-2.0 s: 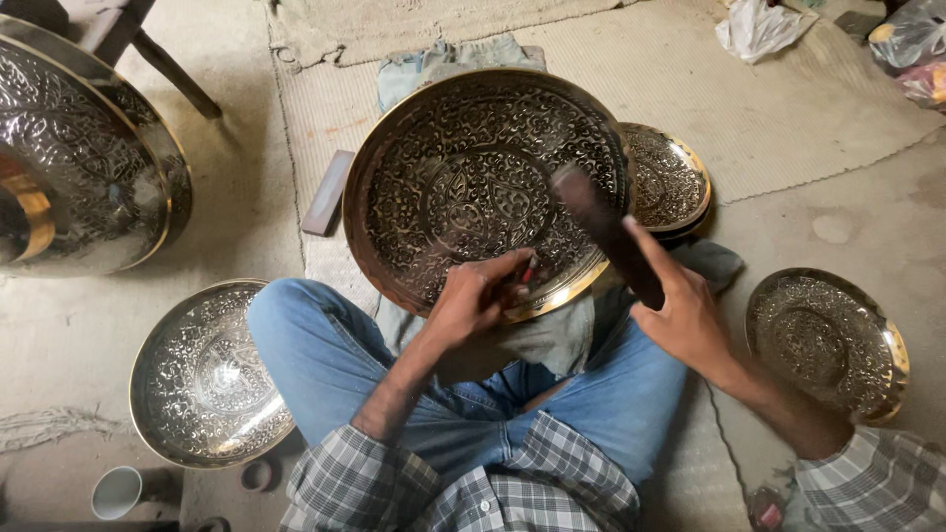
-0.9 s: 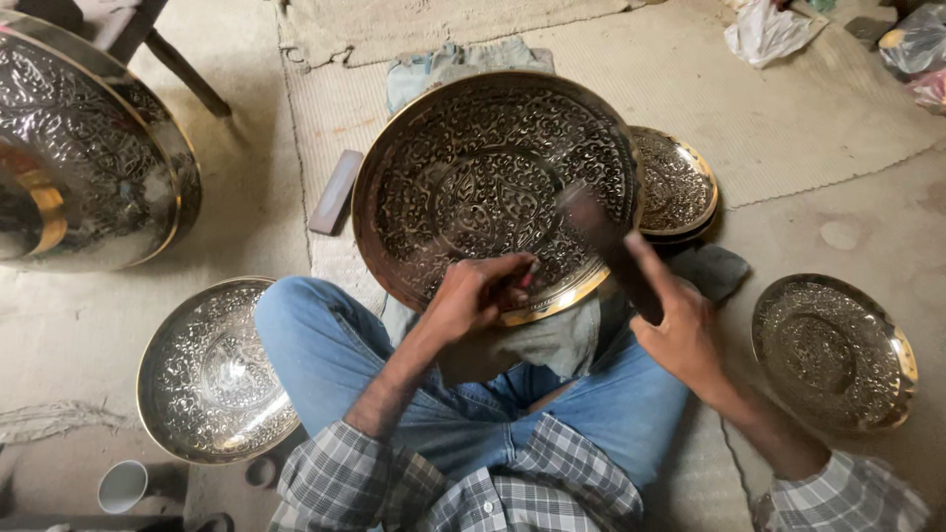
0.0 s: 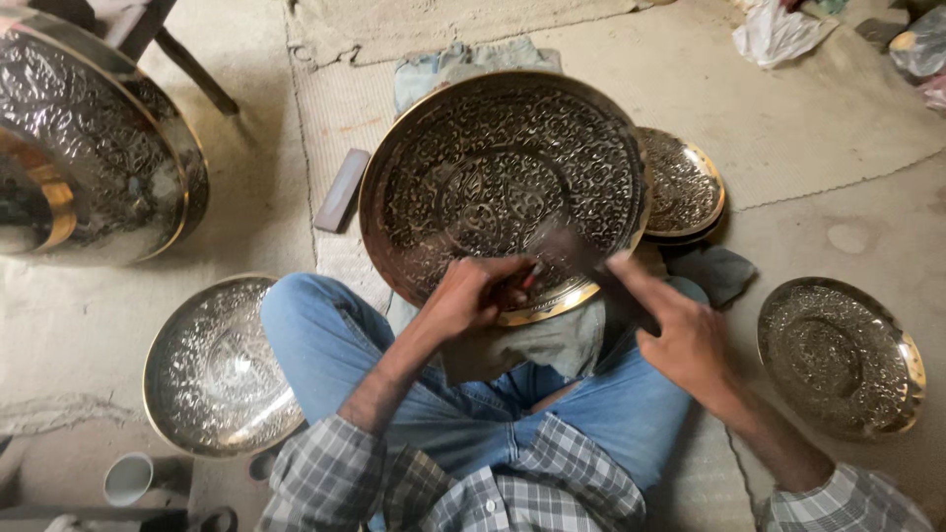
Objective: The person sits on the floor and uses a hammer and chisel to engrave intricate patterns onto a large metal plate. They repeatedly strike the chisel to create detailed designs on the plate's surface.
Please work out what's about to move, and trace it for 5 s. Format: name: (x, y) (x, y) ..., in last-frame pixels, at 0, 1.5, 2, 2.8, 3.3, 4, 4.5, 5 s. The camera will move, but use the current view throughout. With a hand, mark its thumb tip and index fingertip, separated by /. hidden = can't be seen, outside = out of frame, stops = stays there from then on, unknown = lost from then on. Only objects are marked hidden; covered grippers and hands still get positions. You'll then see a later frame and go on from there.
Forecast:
dark wooden mallet stick: (600, 278) (624, 279) (586, 298) (625, 306) (620, 296) (618, 302) (723, 361) (738, 350)
small red-handled chisel: (529, 281) (521, 285) (521, 288) (518, 288) (514, 289) (509, 294) hidden hidden
right hand: (641, 330)/(620, 256) (626, 344)/(645, 265) (624, 351)/(610, 282) (610, 358)/(636, 279) (611, 356)/(639, 283) (607, 360)/(626, 290) (651, 379)/(682, 370) (657, 386)/(703, 353)

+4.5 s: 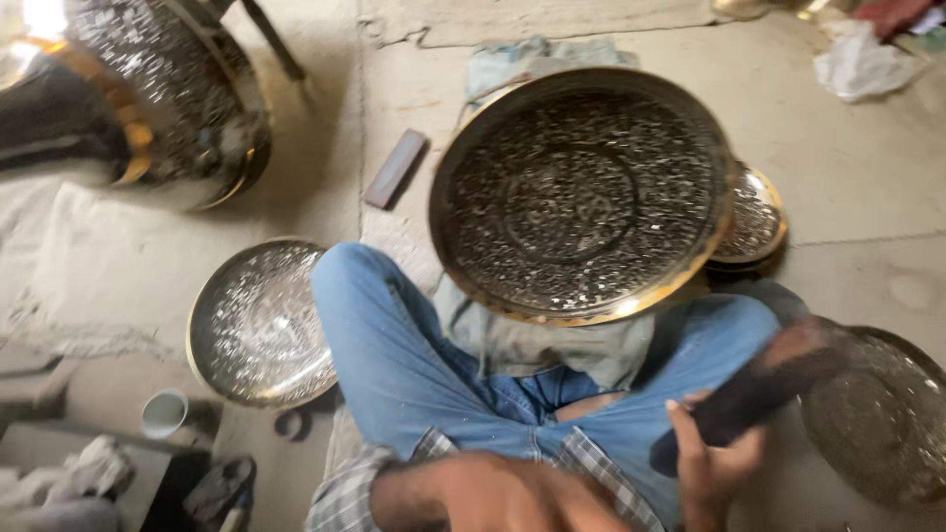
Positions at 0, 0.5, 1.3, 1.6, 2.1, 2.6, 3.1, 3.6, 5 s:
large engraved dark brass plate: (581, 195) (581, 195) (561, 197) (559, 196) (551, 196) stops
dark wooden mallet stick: (754, 396) (773, 388) (708, 302) (804, 206) (765, 349) (812, 311) (850, 252) (684, 268) (689, 245)
small red-handled chisel: hidden hidden (406, 205) (445, 288) (534, 292) (599, 267) (600, 268) (602, 271) (594, 271)
right hand: (673, 402)/(708, 398) (681, 410)/(735, 385) (634, 344)/(686, 276) (686, 275)/(765, 190) (685, 365)/(724, 348) (728, 365)/(767, 346) (762, 315)/(851, 238) (734, 325)/(706, 241) (732, 315)/(718, 222)

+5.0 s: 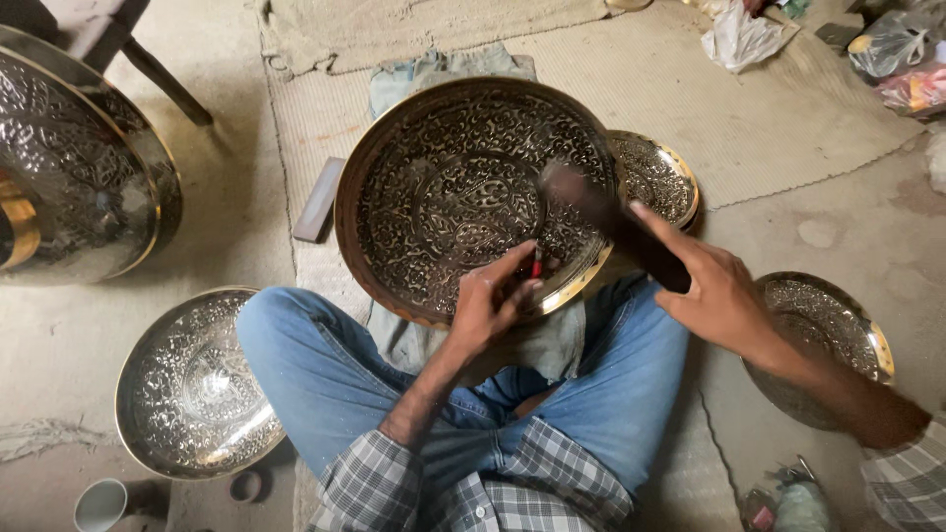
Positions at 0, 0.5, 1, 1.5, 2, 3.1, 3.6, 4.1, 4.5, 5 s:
dark wooden mallet stick: (616, 228) (611, 234) (591, 253) (596, 237) (603, 230) (609, 246) (577, 273) (586, 270) (573, 277) (589, 275)
small red-handled chisel: (537, 267) (535, 269) (531, 272) (527, 274) (526, 275) (520, 279) (517, 282) (513, 284) stops
left hand: (537, 285)/(530, 241) (533, 287)/(529, 246) (528, 290)/(526, 248) (526, 291)/(525, 251) (521, 293)/(524, 252) (504, 295)/(520, 256) (486, 310)/(516, 259) (490, 304)/(519, 259) (498, 304)/(516, 261) (479, 309)/(512, 261)
right hand: (667, 286)/(636, 202) (657, 286)/(629, 202) (662, 297)/(613, 224) (636, 289)/(623, 208) (631, 293)/(605, 217) (630, 310)/(620, 229) (622, 317)/(610, 242) (617, 326)/(609, 249) (615, 329)/(599, 254) (616, 331)/(614, 252)

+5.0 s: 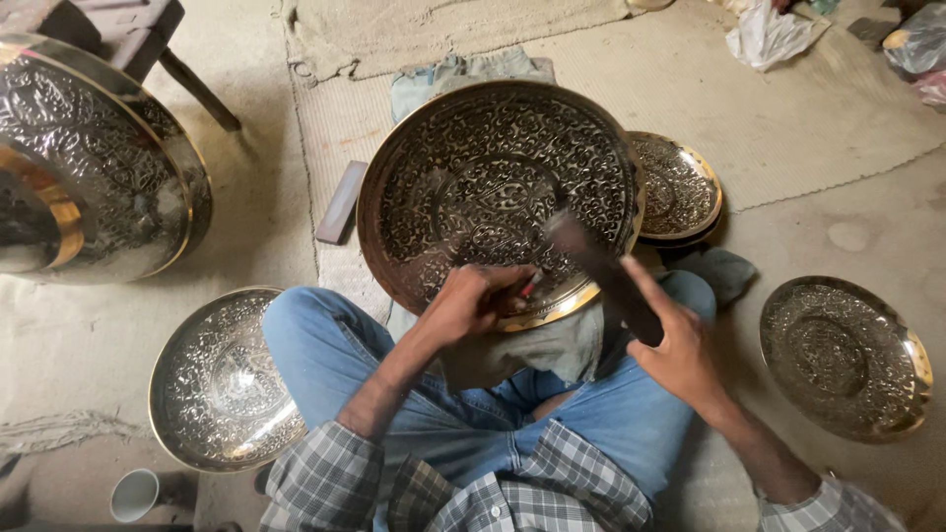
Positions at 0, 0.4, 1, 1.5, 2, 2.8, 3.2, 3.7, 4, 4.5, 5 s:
dark wooden mallet stick: (608, 278) (594, 289) (605, 281) (585, 298) (587, 293) (625, 303) (619, 306) (613, 298) (574, 314) (660, 292) (696, 133)
small red-handled chisel: (528, 288) (526, 291) (524, 289) (522, 290) (520, 291) (514, 293) (512, 294) (512, 294) (509, 296) (450, 288) (379, 278)
left hand: (496, 311)/(530, 263) (491, 315)/(530, 266) (488, 311)/(527, 271) (490, 308)/(527, 268) (493, 303)/(525, 274) (484, 306)/(523, 276) (488, 300)/(525, 274) (479, 305)/(517, 281) (476, 308)/(519, 282) (375, 222)/(381, 189) (383, 279)/(379, 259)
right hand: (635, 335)/(633, 255) (637, 340)/(621, 266) (626, 343)/(639, 260) (619, 351)/(616, 274) (613, 349)/(616, 275) (608, 358)/(625, 281) (603, 363)/(623, 285) (602, 365)/(630, 287) (606, 367)/(615, 296) (610, 326)/(644, 295) (646, 210)/(702, 164)

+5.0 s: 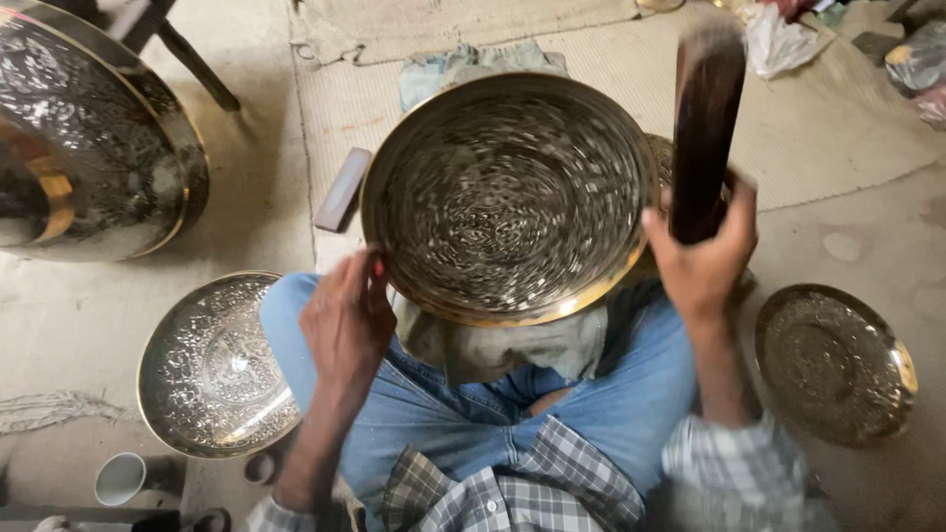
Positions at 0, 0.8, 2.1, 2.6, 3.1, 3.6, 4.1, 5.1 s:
dark wooden mallet stick: (704, 136) (700, 303) (645, 230) (627, 246) (613, 256) (627, 237) (637, 227) (602, 264)
small red-handled chisel: (378, 267) (552, 266) (554, 266) (553, 268) (547, 270) (544, 273) stops
left hand: (382, 268)/(379, 248) (556, 282)/(550, 241) (551, 284)/(549, 236) (549, 285)/(546, 239) (545, 288)/(543, 244) (541, 290)/(541, 247) (537, 290)/(538, 247) (529, 292)/(536, 251)
right hand: (650, 211)/(708, 168) (657, 347)/(683, 331) (690, 299)/(652, 214) (680, 293)/(657, 208) (683, 302)/(644, 225) (667, 299)/(647, 212) (666, 296)/(640, 219) (663, 312)/(628, 238)

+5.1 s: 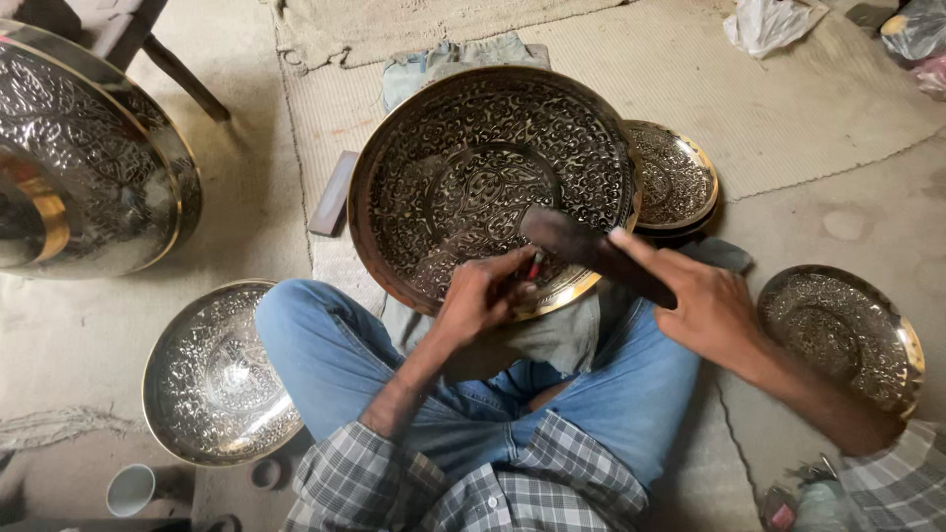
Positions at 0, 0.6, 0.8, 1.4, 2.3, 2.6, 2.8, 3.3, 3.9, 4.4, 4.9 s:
dark wooden mallet stick: (599, 256) (590, 261) (622, 229) (610, 248) (603, 254) (621, 246) (629, 259) (607, 260) (607, 265) (624, 275) (631, 278)
small red-handled chisel: (534, 269) (531, 273) (529, 272) (526, 273) (523, 273) (521, 275) (520, 276) (521, 277) (516, 278) stops
left hand: (527, 287)/(531, 246) (519, 291)/(529, 249) (506, 295)/(527, 250) (502, 297)/(526, 248) (492, 303)/(527, 253) (484, 305)/(523, 254) (486, 304)/(523, 256) (484, 303)/(523, 256) (485, 302)/(515, 275) (487, 290)/(513, 277) (478, 298)/(520, 260)
right hand: (662, 301)/(623, 228) (646, 296)/(633, 215) (643, 302)/(632, 215) (645, 308)/(633, 223) (636, 314)/(629, 228) (633, 317)/(627, 233) (631, 317)/(628, 233) (623, 324)/(630, 239) (621, 329)/(628, 242) (617, 336)/(623, 250) (609, 337)/(627, 254)

